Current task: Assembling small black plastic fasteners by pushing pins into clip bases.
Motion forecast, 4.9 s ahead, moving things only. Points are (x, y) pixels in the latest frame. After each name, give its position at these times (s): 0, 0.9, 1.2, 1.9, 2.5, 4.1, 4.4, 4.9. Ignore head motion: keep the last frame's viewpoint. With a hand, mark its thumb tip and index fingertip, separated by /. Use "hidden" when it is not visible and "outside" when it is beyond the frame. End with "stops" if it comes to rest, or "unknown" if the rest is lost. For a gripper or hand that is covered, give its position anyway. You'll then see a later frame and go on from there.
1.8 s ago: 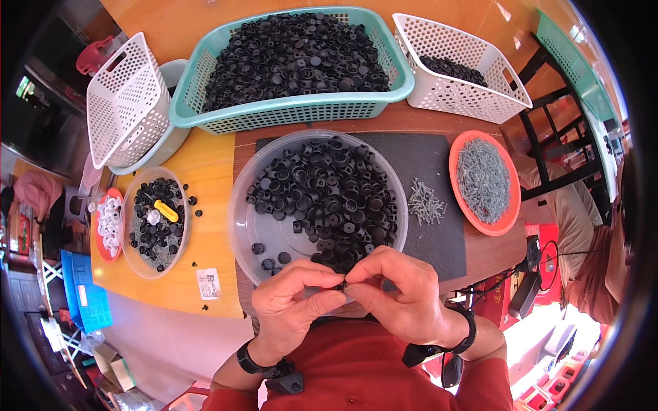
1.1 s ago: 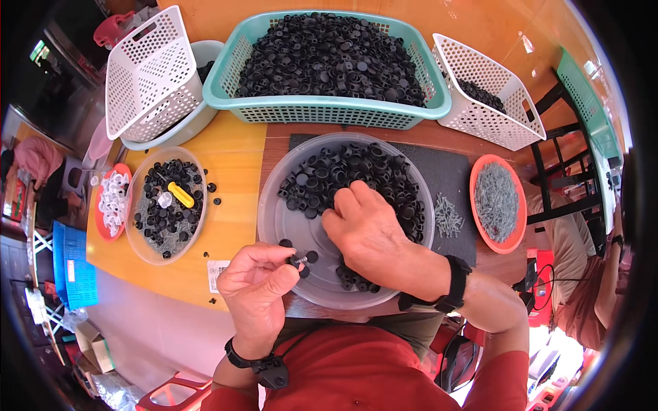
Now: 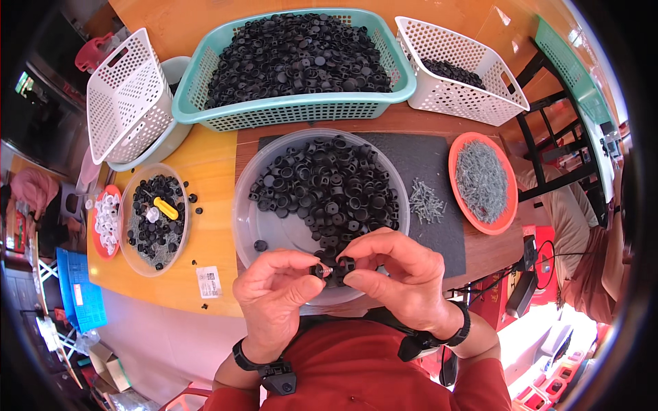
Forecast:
small black plastic cap: (317, 271) (336, 279) (336, 279) (336, 282) hidden hidden hidden hidden
black plastic clip base: (344, 267) (348, 274) (348, 274) (345, 276) (351, 279) (356, 282) stops
left hand: (320, 281)/(304, 261) (345, 294)/(328, 272) (345, 289)/(329, 272) (347, 291)/(329, 275) (353, 297)/(335, 280) (362, 296)/(342, 270) stops
right hand: (353, 278)/(353, 253) (360, 280)/(350, 258) (358, 281)/(350, 258) (358, 278)/(352, 261) (362, 281)/(355, 268) (364, 281)/(359, 272) stops

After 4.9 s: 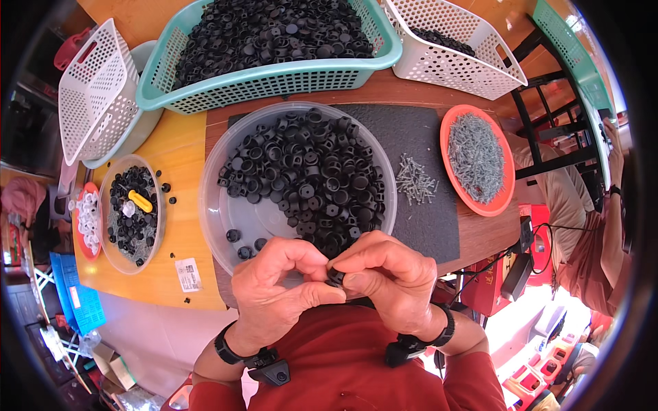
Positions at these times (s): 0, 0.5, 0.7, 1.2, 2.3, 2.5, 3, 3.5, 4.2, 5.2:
black plastic clip base: (336, 276) (341, 280) (340, 285) (340, 282) (469, 34) hidden hidden hidden hidden hidden
small black plastic cap: hidden hidden hidden hidden hidden hidden hidden hidden (329, 279) (303, 267)
left hand: (343, 292)/(318, 260) (356, 298)/(333, 262) (356, 301)/(334, 272) (355, 295)/(329, 270) (245, 238)/(237, 226) (268, 225)/(276, 204) (276, 240)/(283, 218) (299, 260)/(299, 244) (342, 291)/(331, 264) (311, 283)/(303, 253)
right hand: (345, 276)/(342, 267) (351, 275)/(347, 269) (350, 278)/(345, 273) (354, 284)/(347, 265) (468, 38)/(471, 28) (463, 40)/(461, 22) (476, 127)/(472, 109) (373, 254)/(373, 237) (347, 278)/(343, 274) (546, 350)/(539, 349)

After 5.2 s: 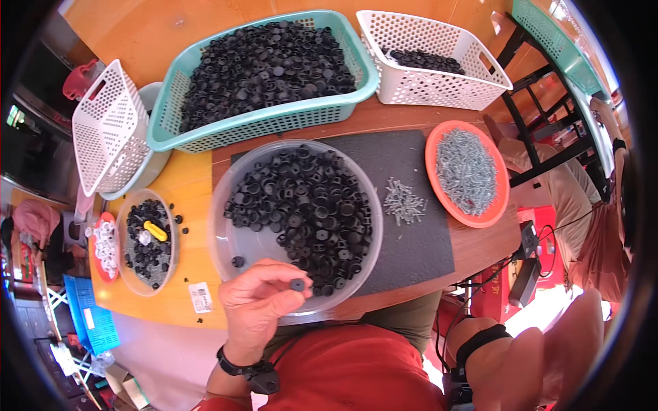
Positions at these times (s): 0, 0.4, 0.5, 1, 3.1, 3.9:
left hand: (304, 298)/(297, 272) (302, 298)/(291, 275) (302, 298)/(292, 276) (289, 299)/(279, 276) unknown
right hand: (542, 353)/(535, 353) (508, 363)/(508, 356) (500, 362)/(502, 353) (423, 241)/(417, 226) (404, 237)/(403, 226) (409, 248)/(413, 243)

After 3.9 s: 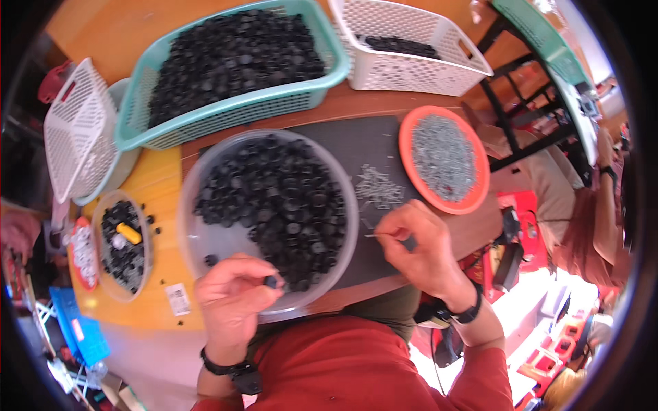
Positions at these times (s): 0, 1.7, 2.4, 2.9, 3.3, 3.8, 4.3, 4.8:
small black plastic cap: (270, 282) (213, 279) (220, 272) (252, 278) (248, 281) (262, 285) (279, 289) (288, 285)
thin metal pin: (373, 235) (221, 277) (229, 269) (260, 276) (257, 279) (272, 284) (288, 289) hidden
black plastic clip base: hidden hidden (247, 276) (264, 283) (269, 274) (291, 274) (301, 279) (299, 278)
left hand: (274, 291)/(262, 268) (217, 289)/(207, 272) (219, 283)/(212, 263) (254, 290)/(246, 265) (247, 294)/(241, 269) (267, 301)/(259, 274) (293, 303)/(269, 278) (299, 295)/(277, 279)
right hand: (387, 239)/(390, 234) (289, 252)/(274, 240) (266, 274)/(254, 268) (273, 276)/(275, 271) (277, 284)/(279, 265) (297, 287)/(295, 261) (311, 287)/(298, 263) (313, 286)/(299, 260)

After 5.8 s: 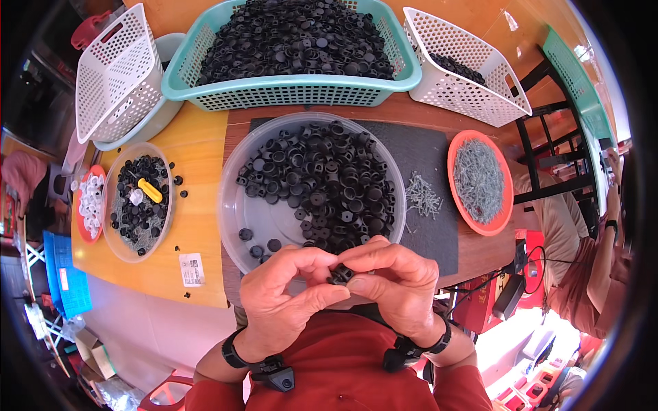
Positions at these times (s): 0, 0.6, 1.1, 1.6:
left hand: (344, 287)/(327, 262) (346, 293)/(331, 260) (356, 302)/(334, 264) (356, 307)/(337, 268)

